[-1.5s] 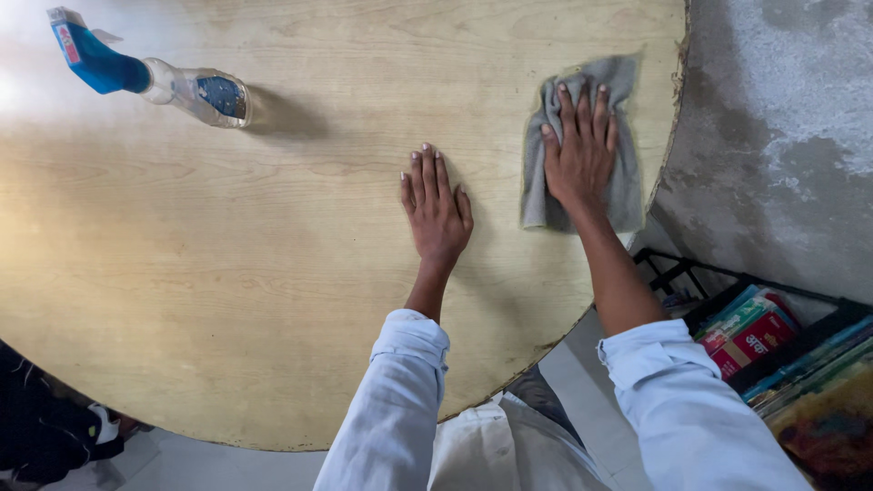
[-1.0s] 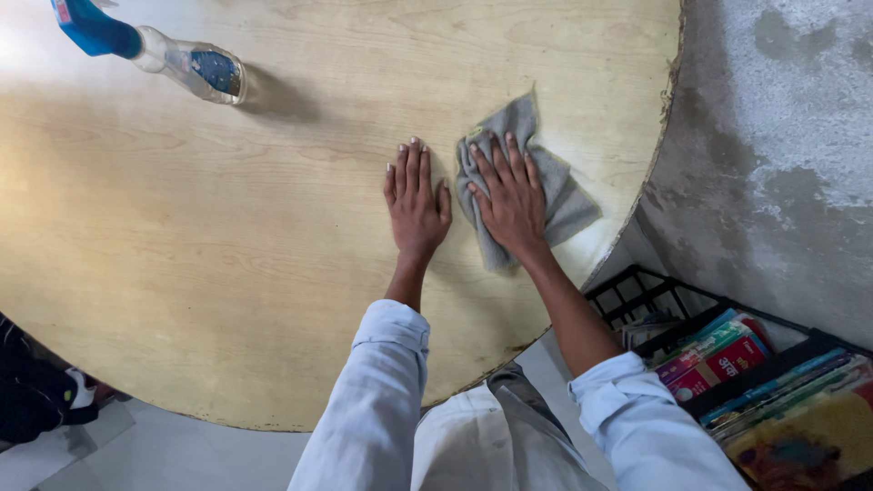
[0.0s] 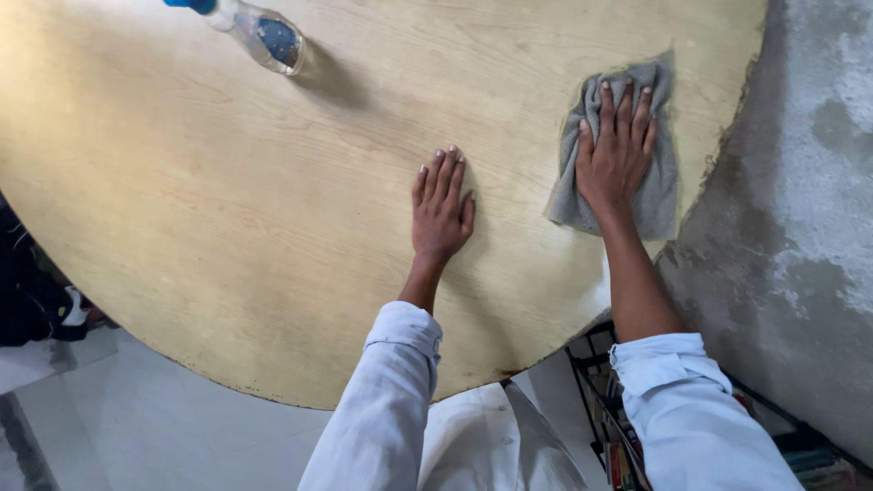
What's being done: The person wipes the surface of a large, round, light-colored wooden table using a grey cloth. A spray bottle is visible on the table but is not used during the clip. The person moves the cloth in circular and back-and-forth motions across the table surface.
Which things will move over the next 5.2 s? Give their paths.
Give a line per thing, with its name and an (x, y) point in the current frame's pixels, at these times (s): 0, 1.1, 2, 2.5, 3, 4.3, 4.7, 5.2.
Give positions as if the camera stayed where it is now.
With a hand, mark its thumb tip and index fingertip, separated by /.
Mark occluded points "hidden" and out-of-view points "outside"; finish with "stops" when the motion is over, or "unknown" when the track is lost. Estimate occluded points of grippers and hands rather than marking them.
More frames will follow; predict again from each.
grey cloth: (617, 150) (617, 204) (548, 141) (668, 154) (657, 14) (616, 41) outside (453, 27)
left hand: (471, 194)/(460, 155) (469, 191)/(459, 157) (471, 193)/(462, 157) (516, 89)/(477, 65) (513, 88)/(474, 67) (435, 112)/(395, 104) (413, 120)/(373, 117) (408, 122)/(371, 117)
right hand: (584, 122)/(608, 85) (586, 190)/(593, 154) (494, 158)/(486, 117) (632, 147)/(643, 105) (605, 3)/outside (560, 67)/(549, 22) outside (401, 65)/(385, 14)

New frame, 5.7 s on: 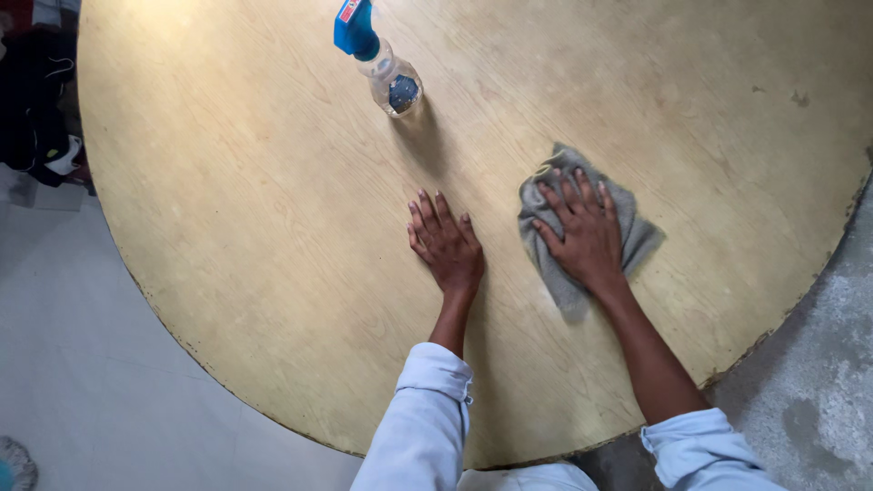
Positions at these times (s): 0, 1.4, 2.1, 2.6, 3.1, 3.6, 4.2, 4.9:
grey cloth: (584, 229) (647, 250) (770, 235) (757, 115) (651, 56) (538, 73) (565, 45) (764, 101)
left hand: (463, 215)/(436, 192) (492, 213)/(465, 184) (605, 176)/(585, 136) (604, 174)/(575, 134) (594, 164)/(553, 131) (582, 165)/(534, 140) stops
right hand: (535, 224)/(544, 184) (603, 234)/(622, 198) (744, 193)/(809, 171) (710, 84)/(761, 43) (587, 50)/outside (477, 110)/(462, 63) (512, 39)/outside (746, 60)/(788, 18)

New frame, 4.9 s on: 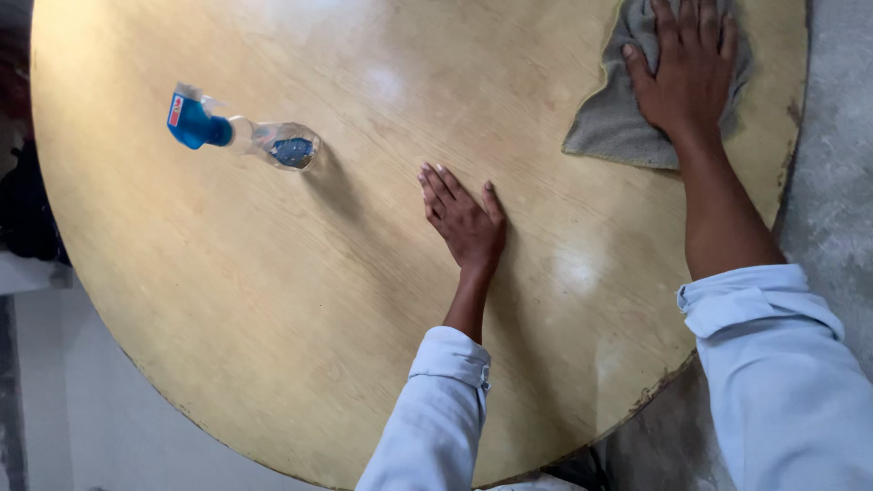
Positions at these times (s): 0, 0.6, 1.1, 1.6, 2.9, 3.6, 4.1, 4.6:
grey cloth: (660, 85) (687, 259) (612, 332) (551, 350) (544, 381) (535, 325) (527, 410) (431, 431)
left hand: (487, 183)/(436, 167) (505, 195)/(448, 163) (494, 246)/(468, 197) (491, 300)/(474, 253) (479, 303)/(475, 260) (439, 312)/(452, 283) (439, 309)/(451, 281) (405, 335)/(418, 306)
right hand: (629, 48)/outside (662, 231)/(711, 205) (587, 309)/(629, 287) (507, 324)/(536, 293) (527, 360)/(567, 350) (520, 291)/(556, 270) (521, 389)/(561, 384) (419, 408)/(455, 407)

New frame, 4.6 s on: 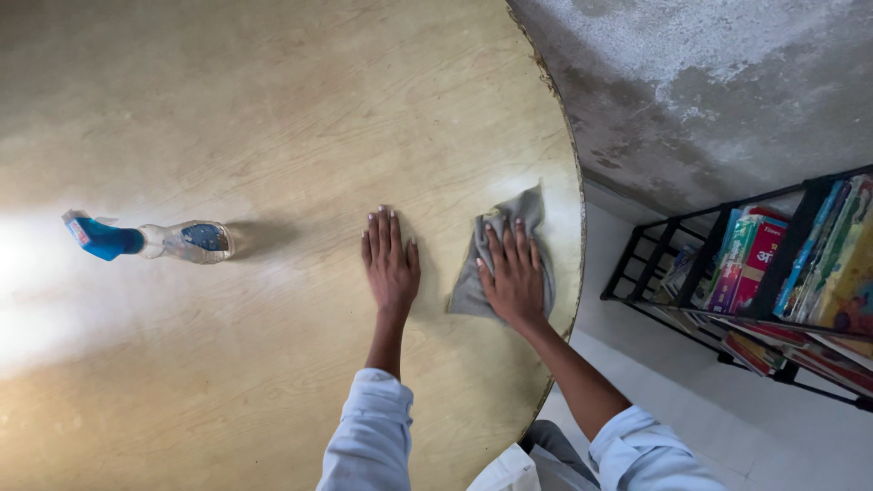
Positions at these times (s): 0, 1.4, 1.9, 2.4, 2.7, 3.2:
grey cloth: (505, 259) (487, 321) (481, 256) (501, 300) (456, 339) (463, 261)
left hand: (411, 239)/(391, 212) (413, 260)/(393, 233) (414, 262)/(395, 234) (416, 275)/(403, 239) (386, 305)/(381, 272) (377, 315)/(368, 281)
right hand: (480, 261)/(491, 225) (459, 316)/(476, 284) (458, 234)/(469, 200) (485, 288)/(511, 264) (433, 328)/(456, 302) (436, 245)/(450, 211)

